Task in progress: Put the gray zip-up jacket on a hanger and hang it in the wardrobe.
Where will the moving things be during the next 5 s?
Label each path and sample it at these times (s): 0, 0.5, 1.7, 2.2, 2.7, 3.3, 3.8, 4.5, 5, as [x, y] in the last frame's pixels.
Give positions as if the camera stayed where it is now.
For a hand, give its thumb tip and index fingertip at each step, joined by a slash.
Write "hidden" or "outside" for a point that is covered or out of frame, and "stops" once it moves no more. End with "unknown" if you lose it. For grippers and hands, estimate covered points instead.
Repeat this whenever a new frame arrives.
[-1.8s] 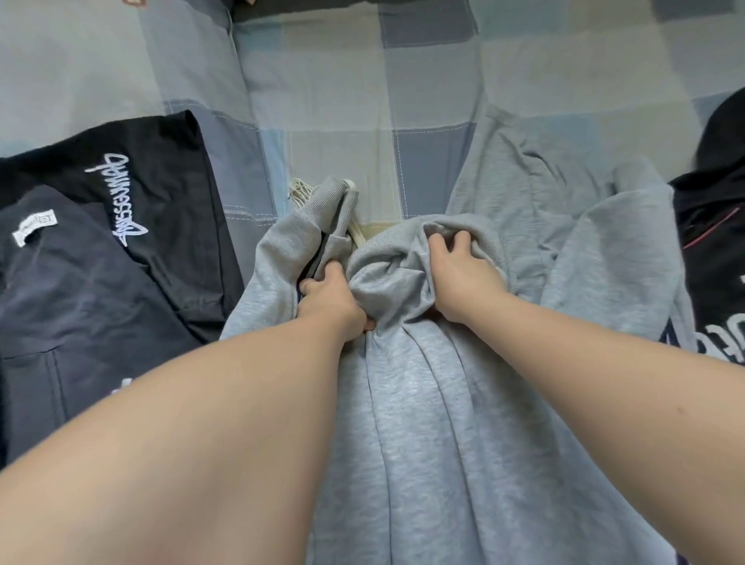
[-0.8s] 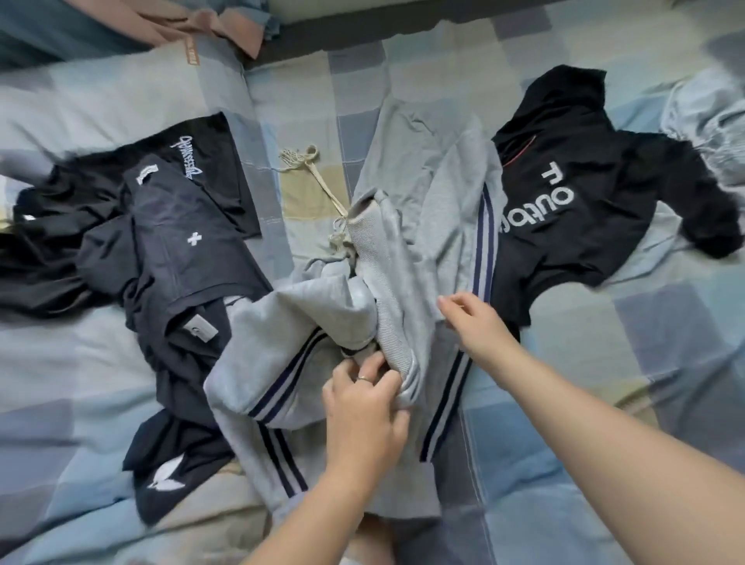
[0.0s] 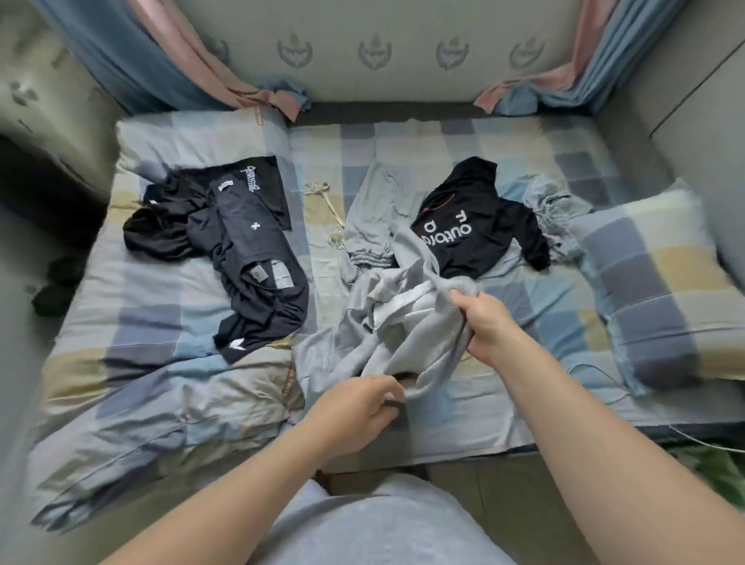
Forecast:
gray zip-up jacket with navy stripes: [390, 332] [360, 333] outside [592, 207] [633, 298] [553, 323] [582, 327] [595, 344] [604, 352]
left hand: [395, 404]/[405, 394] [350, 242]/[349, 230] unknown
right hand: [444, 297]/[438, 296] [324, 188]/[346, 180] outside [719, 1]/[696, 38] [667, 145]/[672, 145] [610, 303]/[625, 307] [650, 234]/[637, 242] [709, 220]/[692, 212] [573, 339]/[561, 305]

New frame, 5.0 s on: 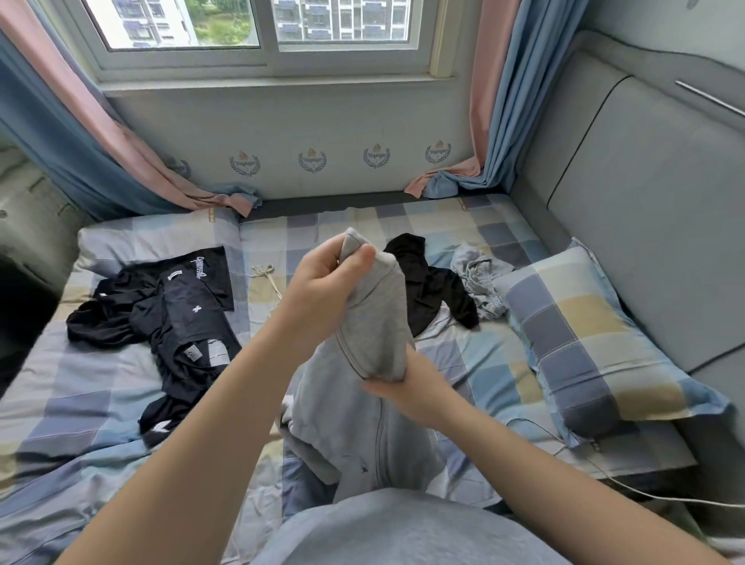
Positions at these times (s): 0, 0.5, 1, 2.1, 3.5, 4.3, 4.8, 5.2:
gray zip-up jacket with navy stripes: [363, 384] [395, 380] [435, 376] [347, 379] [433, 320] [367, 397] [371, 388] [379, 348]
left hand: [369, 246]/[363, 271] [334, 273]/[336, 264] [328, 280]/[311, 281] [361, 257]/[364, 281] [404, 356]/[400, 360] [358, 293]/[366, 298] [359, 348]/[350, 345] [306, 274]/[321, 277]
right hand: [364, 379]/[363, 351] [423, 340]/[426, 353] [451, 291]/[438, 302] [358, 390]/[360, 357] [491, 253]/[475, 249] [382, 351]/[391, 303] [413, 280]/[402, 284] [457, 206]/[445, 206]

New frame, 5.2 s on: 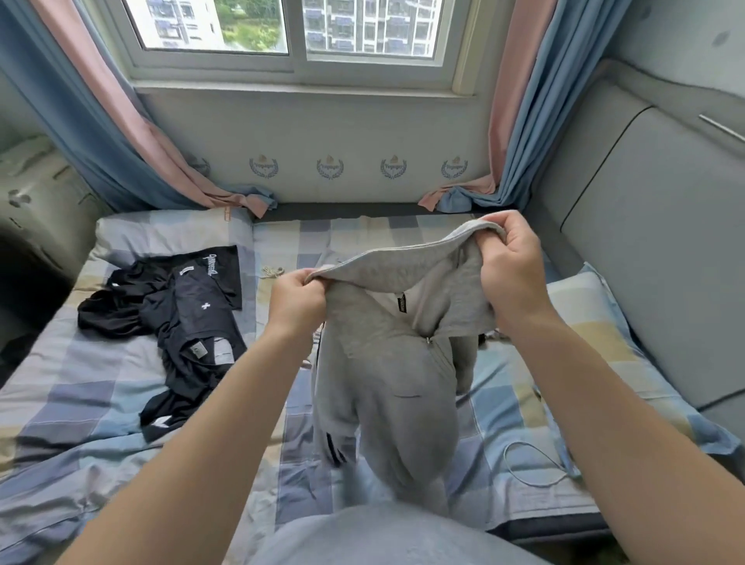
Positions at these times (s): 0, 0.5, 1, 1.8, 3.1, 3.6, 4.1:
gray zip-up jacket with navy stripes: [393, 361] [404, 324] [376, 422] [388, 417] [374, 438] [307, 531] outside
left hand: [325, 281]/[339, 285] [329, 197]/[347, 201] [312, 364]/[326, 367] [337, 351]/[337, 358] [323, 374]/[335, 368] [296, 473]/[303, 458] outside
right hand: [482, 226]/[472, 225] [505, 196]/[500, 207] [458, 360]/[451, 358] [448, 349]/[422, 353] [439, 436]/[430, 419] outside unknown

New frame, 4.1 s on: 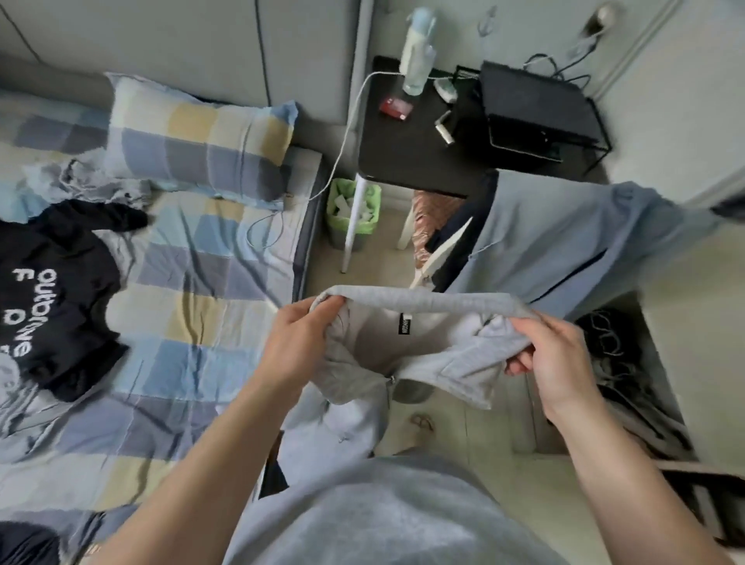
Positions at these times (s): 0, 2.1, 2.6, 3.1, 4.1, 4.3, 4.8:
gray zip-up jacket with navy stripes: [378, 373] hidden hidden outside hidden hidden hidden

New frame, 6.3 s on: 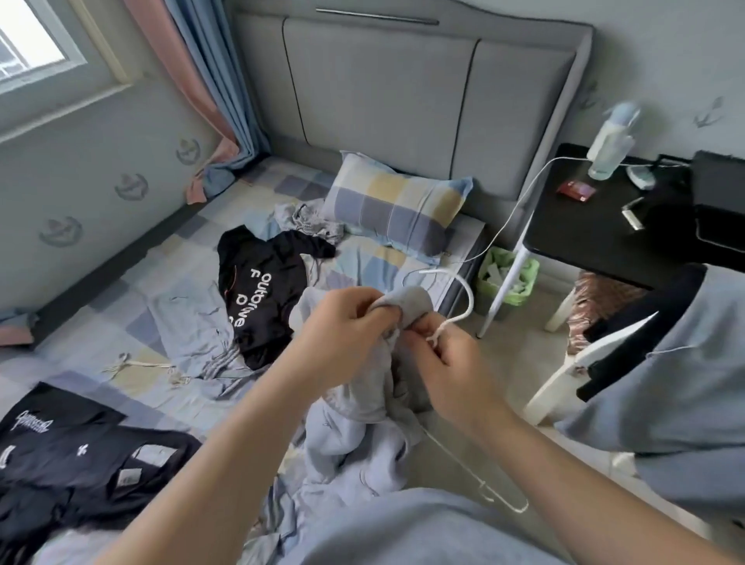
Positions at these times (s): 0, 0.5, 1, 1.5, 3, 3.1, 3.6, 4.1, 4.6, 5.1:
gray zip-up jacket with navy stripes: [361, 402] [377, 419] [359, 412] [342, 432] [321, 421] [332, 415] [353, 392] [377, 408] [394, 419] [376, 410]
white wire hanger: [425, 373] [431, 381] [399, 345] [383, 347] [298, 345] [309, 338] [293, 304] [375, 317] [425, 346] [462, 344]
left hand: [393, 310]/[382, 335] [417, 360]/[416, 342] [350, 330]/[359, 332] [351, 324]/[340, 352] [282, 352]/[285, 371] [291, 354]/[293, 374] [295, 318]/[296, 346] [345, 327]/[346, 346] [310, 395]/[303, 389] [290, 379]/[272, 367]
right hand: [406, 332]/[407, 348] [425, 349]/[425, 360] [451, 351]/[444, 363] [439, 343]/[429, 349] [454, 333]/[446, 336] [455, 322]/[443, 324] [401, 336]/[380, 310] [384, 326]/[415, 337] [441, 326]/[462, 343] [477, 333]/[466, 337]

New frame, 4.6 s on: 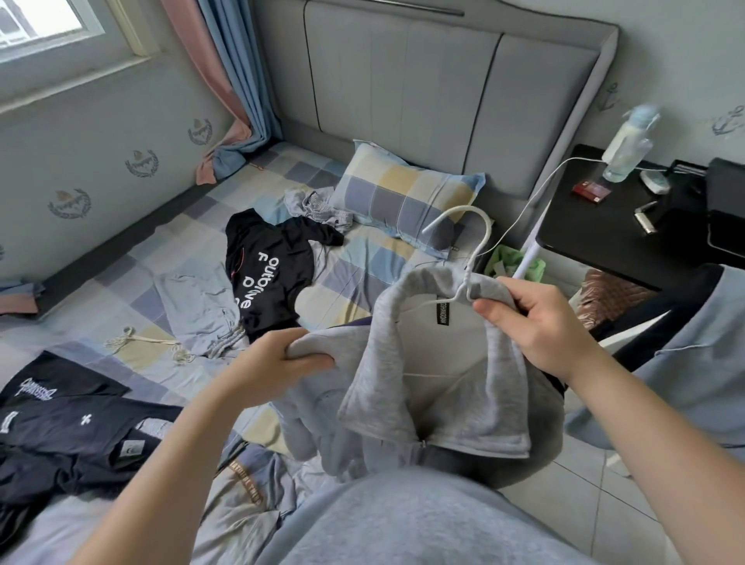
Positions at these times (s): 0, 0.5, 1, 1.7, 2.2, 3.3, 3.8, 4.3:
gray zip-up jacket with navy stripes: [419, 390] [403, 381] [407, 391] [412, 409] [416, 400] [378, 352] [389, 365] [616, 437]
white wire hanger: [454, 320] [489, 322] [473, 330] [462, 343] [449, 338] [343, 286] [386, 304] [643, 356]
left hand: [336, 363]/[325, 360] [318, 347]/[301, 334] [284, 342]/[287, 323] [327, 338]/[335, 329] [343, 327]/[346, 332] [281, 292]/[293, 291] [317, 280]/[322, 304] [570, 299]/[559, 331]
right hand: [473, 300]/[490, 320] [507, 310]/[492, 316] [490, 318]/[492, 340] [482, 334]/[472, 347] [464, 317]/[494, 344] [542, 257]/[531, 274] [508, 315]/[512, 311] outside

